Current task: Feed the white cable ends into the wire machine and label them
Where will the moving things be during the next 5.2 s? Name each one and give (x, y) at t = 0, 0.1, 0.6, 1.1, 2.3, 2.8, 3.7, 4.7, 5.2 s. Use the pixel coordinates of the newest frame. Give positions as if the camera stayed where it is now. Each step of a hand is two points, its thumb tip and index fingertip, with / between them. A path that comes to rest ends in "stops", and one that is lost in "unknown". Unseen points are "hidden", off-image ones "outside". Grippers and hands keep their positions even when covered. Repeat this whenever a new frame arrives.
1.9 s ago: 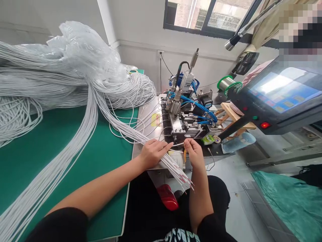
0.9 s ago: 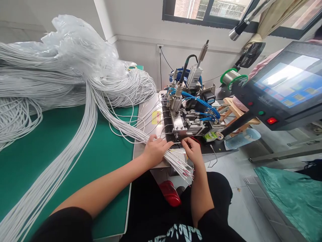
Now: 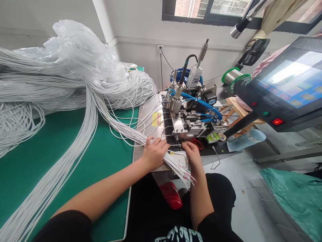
white cable: (175, 145) (176, 144) (168, 136) hidden hidden hidden hidden hidden hidden
white cable: hidden hidden (181, 157) (178, 146) (179, 145) (177, 145) hidden hidden hidden
white cable: hidden hidden hidden hidden hidden hidden (187, 157) (180, 146) (177, 145)
left hand: (165, 149)/(168, 147) (165, 149)/(168, 145) (166, 146)/(172, 145) (168, 148)/(172, 148) (167, 149)/(175, 145) (166, 149)/(171, 147) (173, 158)/(177, 157) (165, 147)/(175, 146) (163, 149)/(172, 145)
right hand: (183, 144)/(184, 149) (185, 144)/(185, 150) (188, 159)/(186, 158) (185, 143)/(185, 147) (182, 144)/(184, 148) (184, 146)/(186, 152) (198, 159)/(197, 160) (186, 143)/(185, 145) (182, 143)/(183, 148)

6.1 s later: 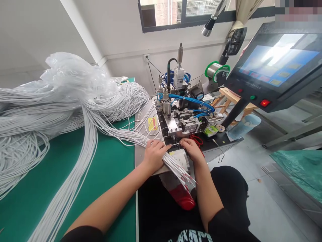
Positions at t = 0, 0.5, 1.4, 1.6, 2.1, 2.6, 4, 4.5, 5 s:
white cable: hidden hidden (186, 157) (184, 155) (179, 149) (174, 144) hidden hidden hidden
white cable: hidden hidden hidden hidden hidden hidden (186, 168) (184, 153) (178, 146)
left hand: (165, 150)/(170, 145) (164, 151)/(168, 147) (173, 164)/(178, 157) (174, 163)/(176, 158) (165, 153)/(172, 149) (163, 151)/(169, 147) (168, 155)/(172, 149) (175, 162)/(174, 157) (168, 153)/(172, 147)
right hand: (180, 143)/(183, 147) (182, 143)/(185, 148) (195, 154)/(192, 152) (195, 150)/(191, 149) (187, 145)/(183, 145) (180, 142)/(182, 145) (183, 169)/(178, 165) (196, 148)/(194, 145) (185, 145)/(184, 145)

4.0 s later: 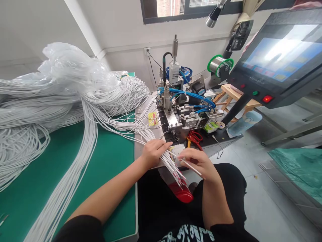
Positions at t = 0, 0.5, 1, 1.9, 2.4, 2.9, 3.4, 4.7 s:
white cable: (185, 162) (184, 148) (178, 141) (175, 140) (167, 132) hidden hidden hidden
white cable: hidden hidden hidden hidden hidden (174, 152) (173, 141) (175, 139)
left hand: (168, 149)/(172, 143) (175, 156)/(174, 152) (168, 148)/(172, 142) (166, 146)/(169, 143) (165, 142)/(168, 135) (166, 145)/(173, 138) (163, 144)/(170, 142) (162, 145)/(170, 141)
right hand: (182, 163)/(178, 159) (196, 143)/(194, 140) (185, 140)/(184, 141) (181, 138)/(184, 143) (190, 141)/(189, 146) (174, 153)/(169, 151) (178, 140)/(174, 139) (180, 138)/(183, 142)

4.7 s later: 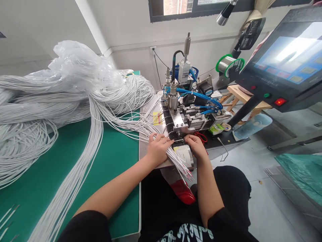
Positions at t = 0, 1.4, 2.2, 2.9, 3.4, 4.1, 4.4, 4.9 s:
white cable: hidden (177, 143) (180, 139) (179, 140) (173, 132) hidden hidden hidden
white cable: hidden hidden hidden hidden hidden (187, 150) (185, 144) (181, 145)
left hand: (167, 145)/(174, 141) (172, 143)/(174, 144) (167, 144)/(177, 141) (167, 144)/(174, 142) (168, 143)/(175, 141) (170, 149)/(179, 143) (174, 149)/(177, 147) (172, 145)/(169, 150)
right hand: (185, 139)/(187, 143) (183, 143)/(178, 143) (185, 138)/(187, 143) (185, 138)/(188, 144) (193, 143)/(192, 146) (185, 152)/(179, 148) (193, 142)/(192, 141) (192, 141)/(187, 140)

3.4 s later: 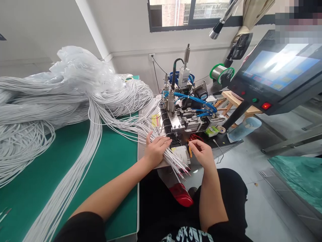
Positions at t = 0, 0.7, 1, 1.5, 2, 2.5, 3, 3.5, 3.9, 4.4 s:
white cable: hidden (184, 150) (182, 145) (178, 145) (178, 141) (176, 141) (175, 141) hidden hidden hidden
left hand: (166, 144)/(173, 141) (168, 148)/(177, 143) (172, 149)/(174, 147) (170, 146)/(167, 151) (167, 145)/(173, 143) (167, 145)/(172, 143) (167, 146)/(171, 144) (167, 145)/(174, 142) (171, 144)/(174, 142) (170, 144)/(170, 146)
right hand: (190, 143)/(189, 147) (182, 152)/(177, 148) (190, 142)/(189, 141) (189, 141)/(184, 141) (184, 139)/(184, 142) (182, 139)/(183, 143) (183, 139)/(184, 145) (181, 149)/(178, 148) (183, 144)/(181, 142) (185, 139)/(183, 138)

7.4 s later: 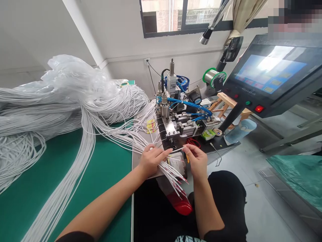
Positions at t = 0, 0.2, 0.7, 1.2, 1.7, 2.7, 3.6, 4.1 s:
white cable: (177, 151) (175, 151) (173, 147) (172, 147) (163, 140) hidden hidden hidden
left hand: (165, 155)/(171, 150) (163, 154)/(167, 153) (161, 154)/(168, 149) (161, 154)/(166, 149) (163, 150)/(167, 146) (160, 153)/(169, 150) (162, 153)/(167, 150) (160, 153)/(164, 150)
right hand: (184, 149)/(182, 147) (185, 148)/(182, 147) (179, 146)/(179, 148) (177, 145)/(180, 150) (185, 150)/(185, 153) (180, 147)/(178, 148) (177, 145)/(180, 150) (184, 148)/(185, 154)

